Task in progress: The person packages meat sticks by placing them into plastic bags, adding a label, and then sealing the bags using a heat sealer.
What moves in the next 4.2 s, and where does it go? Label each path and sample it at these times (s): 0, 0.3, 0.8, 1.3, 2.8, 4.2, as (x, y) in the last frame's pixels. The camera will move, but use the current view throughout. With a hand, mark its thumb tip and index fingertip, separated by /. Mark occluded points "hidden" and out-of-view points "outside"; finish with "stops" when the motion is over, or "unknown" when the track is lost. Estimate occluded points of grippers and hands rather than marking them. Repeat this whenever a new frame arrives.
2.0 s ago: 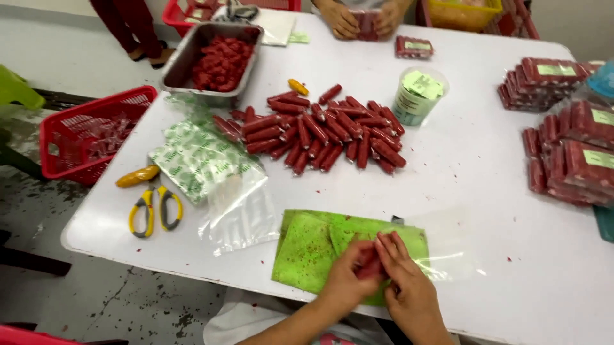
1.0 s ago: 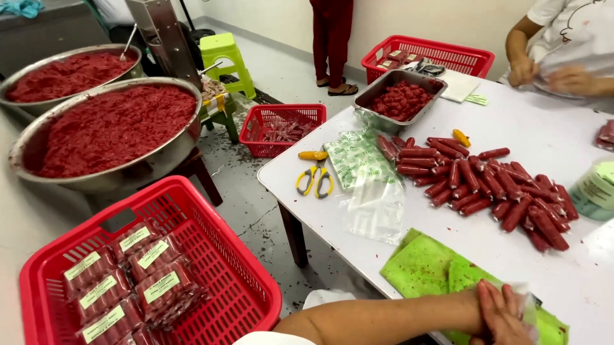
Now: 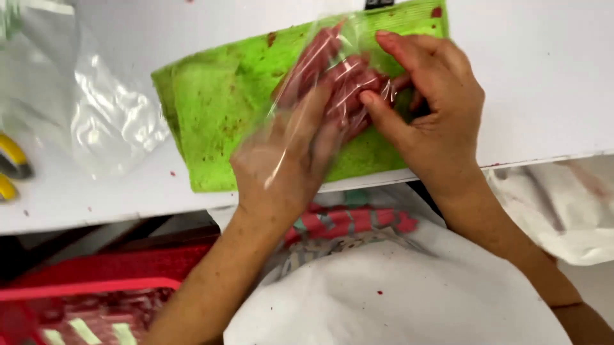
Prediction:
clear plastic bag: (312, 105) (301, 107) (273, 137) (273, 137) (308, 128) (319, 105)
bunch of red meat sticks: (331, 81) (313, 93) (308, 103) (308, 103) (319, 112) (326, 79)
left hand: (340, 128)/(327, 93) (343, 148)/(322, 92) (126, 197)/(65, 124) (74, 166)/outside (278, 163)/(296, 144) (290, 187)/(281, 182)
right hand: (362, 92)/(377, 45) (351, 89)/(344, 65) outside outside (327, 43)/outside (302, 133)/(287, 111)

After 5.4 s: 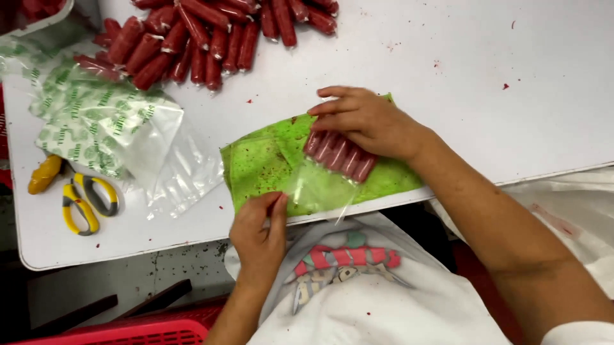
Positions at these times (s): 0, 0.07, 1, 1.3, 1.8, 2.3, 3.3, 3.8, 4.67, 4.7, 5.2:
clear plastic bag: (331, 168) (331, 168) (344, 149) (346, 144) (348, 140) (356, 143) (356, 143) (356, 143) (351, 143) (351, 143) (367, 146)
bunch of red meat sticks: (341, 153) (340, 155) (366, 147) (368, 144) (368, 143) (375, 144) (375, 144) (375, 144) (373, 146) (373, 145) (384, 147)
pale green paper label: hidden hidden hidden hidden hidden hidden outside (306, 172) (280, 121) (286, 124) (370, 138)
left hand: (291, 199)/(283, 189) (289, 209)/(270, 185) (306, 134)/(294, 107) (302, 129)/(292, 146) (310, 161)/(301, 156) (230, 196)/(217, 200) (235, 183)/(234, 162) (301, 185)/(303, 186) (276, 131)/(274, 131) (282, 134)/(281, 133) (367, 142)/(362, 146)
right hand: (337, 123)/(316, 125) (329, 132)/(307, 127) (345, 185)/(366, 116) (344, 178)/(375, 113) (345, 178)/(377, 112) (383, 110)/(388, 78) outside (323, 190)/(321, 187) (359, 187)/(380, 103) (363, 186)/(383, 102) (379, 187)/(386, 96)

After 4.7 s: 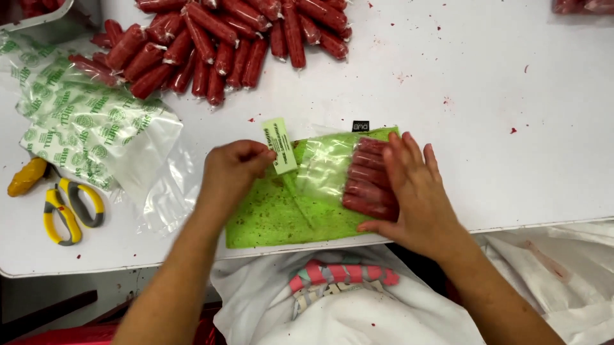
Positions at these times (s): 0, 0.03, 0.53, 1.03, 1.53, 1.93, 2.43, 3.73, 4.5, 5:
clear plastic bag: (350, 172) (350, 173) (365, 175) (361, 182) (368, 189) (389, 207) (383, 208) (392, 188) (593, 22) outside
bunch of red meat sticks: (372, 178) (372, 177) (382, 179) (378, 186) (358, 186) (386, 205) (386, 203) (392, 191) (591, 23) outside
pale green paper label: (279, 146) (285, 149) (370, 173) (379, 182) hidden hidden hidden hidden (588, 25) hidden
left hand: (274, 155)/(272, 155) (280, 158)/(279, 157) (366, 176)/(361, 180) (326, 211)/(318, 195) (345, 261)/(331, 154) (358, 236)/(364, 213) (359, 232)/(359, 228) (357, 217)/(391, 198) (306, 214)/(288, 175) (307, 223)/(309, 207)
right hand: (354, 224)/(383, 145) (359, 223)/(386, 142) (374, 222)/(390, 134) (343, 135)/(334, 129) (422, 200)/(412, 184) (437, 226)/(428, 217) (423, 208)/(423, 205) (407, 194)/(460, 122) outside outside

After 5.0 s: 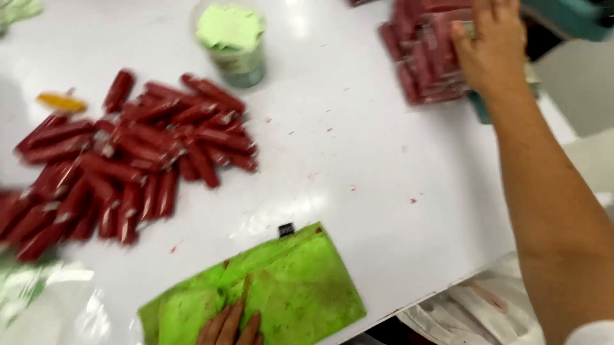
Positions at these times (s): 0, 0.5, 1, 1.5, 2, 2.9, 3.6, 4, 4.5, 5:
clear plastic bag: hidden outside outside (256, 335) (314, 305) hidden (353, 223) (353, 214) (347, 200) (345, 218)
red meat stick: hidden hidden hidden hidden hidden hidden hidden (265, 324) outside outside
left hand: (259, 332)/(256, 314) outside outside outside (310, 319)/(311, 313) (230, 108)/(221, 95) (235, 221)/(248, 208) (265, 300)/(268, 271) (190, 234)/(204, 212) (275, 290)/(280, 268)
right hand: (452, 24)/outside (367, 220)/(350, 191) outside (288, 281)/(292, 281) (306, 340)/(307, 315) unknown

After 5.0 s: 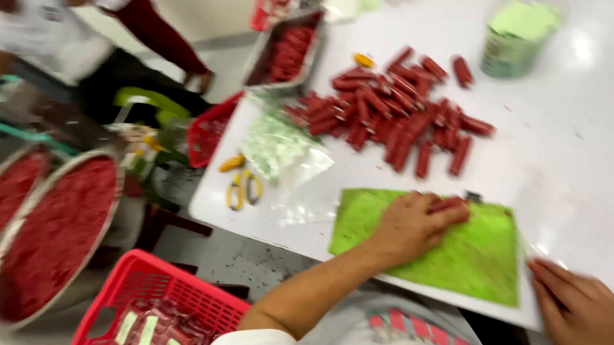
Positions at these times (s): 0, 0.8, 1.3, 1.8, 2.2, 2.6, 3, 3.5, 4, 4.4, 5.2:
clear plastic bag: (556, 225) (567, 226) (559, 226) (558, 229) (557, 228) (556, 218) outside (485, 238) (512, 231) (518, 235) (455, 240)
red meat stick: (444, 205) (439, 229) (435, 245) (435, 245) hidden hidden hidden hidden hidden hidden hidden
red meat stick: (460, 155) (475, 211) (448, 215) (448, 215) (448, 215) hidden hidden hidden hidden hidden hidden
red meat stick: hidden (466, 125) (466, 125) (466, 112) (458, 231) hidden hidden hidden hidden hidden hidden
bunch of red meat sticks: hidden hidden hidden hidden hidden (452, 226) (423, 195) (422, 275) (425, 264) (451, 250) (469, 250)
left hand: (452, 231)/(468, 216) (469, 218)/(481, 203) (440, 168)/(439, 143) (474, 140)/(473, 111) (450, 243)/(469, 219) (451, 248)/(471, 231) (419, 216)/(431, 187) (413, 287)/(441, 260) (430, 283)/(434, 254) (449, 280)/(456, 244) (445, 258)/(456, 224)
right hand: (538, 282)/(534, 266) (538, 280)/(533, 264) (535, 282)/(526, 265) (534, 285)/(526, 267) (551, 289)/(521, 273) (539, 280)/(529, 256) (613, 293)/(606, 245) (465, 289)/(449, 252) (462, 290)/(434, 237) (452, 283)/(446, 233) (418, 288)/(399, 242)

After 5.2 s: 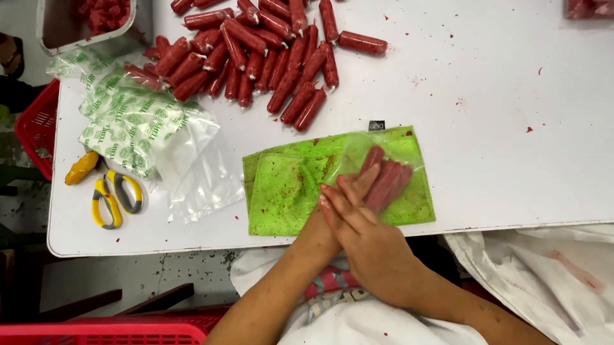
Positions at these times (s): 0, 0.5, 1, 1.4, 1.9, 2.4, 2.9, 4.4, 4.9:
clear plastic bag: (369, 177) (372, 160) (365, 163) (352, 164) (350, 166) (345, 170) (348, 169) (382, 154) (376, 176)
bunch of red meat sticks: (384, 180) (385, 161) (384, 156) (370, 155) (365, 162) (360, 162) (362, 162) (388, 149) (378, 167)
red meat stick: hidden hidden hidden hidden hidden hidden (263, 161) (390, 146) (379, 162)
left hand: (365, 195)/(366, 159) (381, 184)/(385, 156) (383, 188)/(374, 170) (360, 177)/(353, 138) (341, 189)/(362, 171) (284, 174)/(300, 169) (269, 172)/(267, 155) (335, 166)/(328, 151) (343, 226)/(338, 229)
right hand: (348, 241)/(316, 203) (413, 154)/(409, 145) (397, 163)/(407, 133) (391, 161)/(387, 148) (386, 161)/(372, 136) (377, 165)/(369, 136) (378, 165)/(376, 131) (345, 189)/(326, 151) (353, 196)/(343, 189)

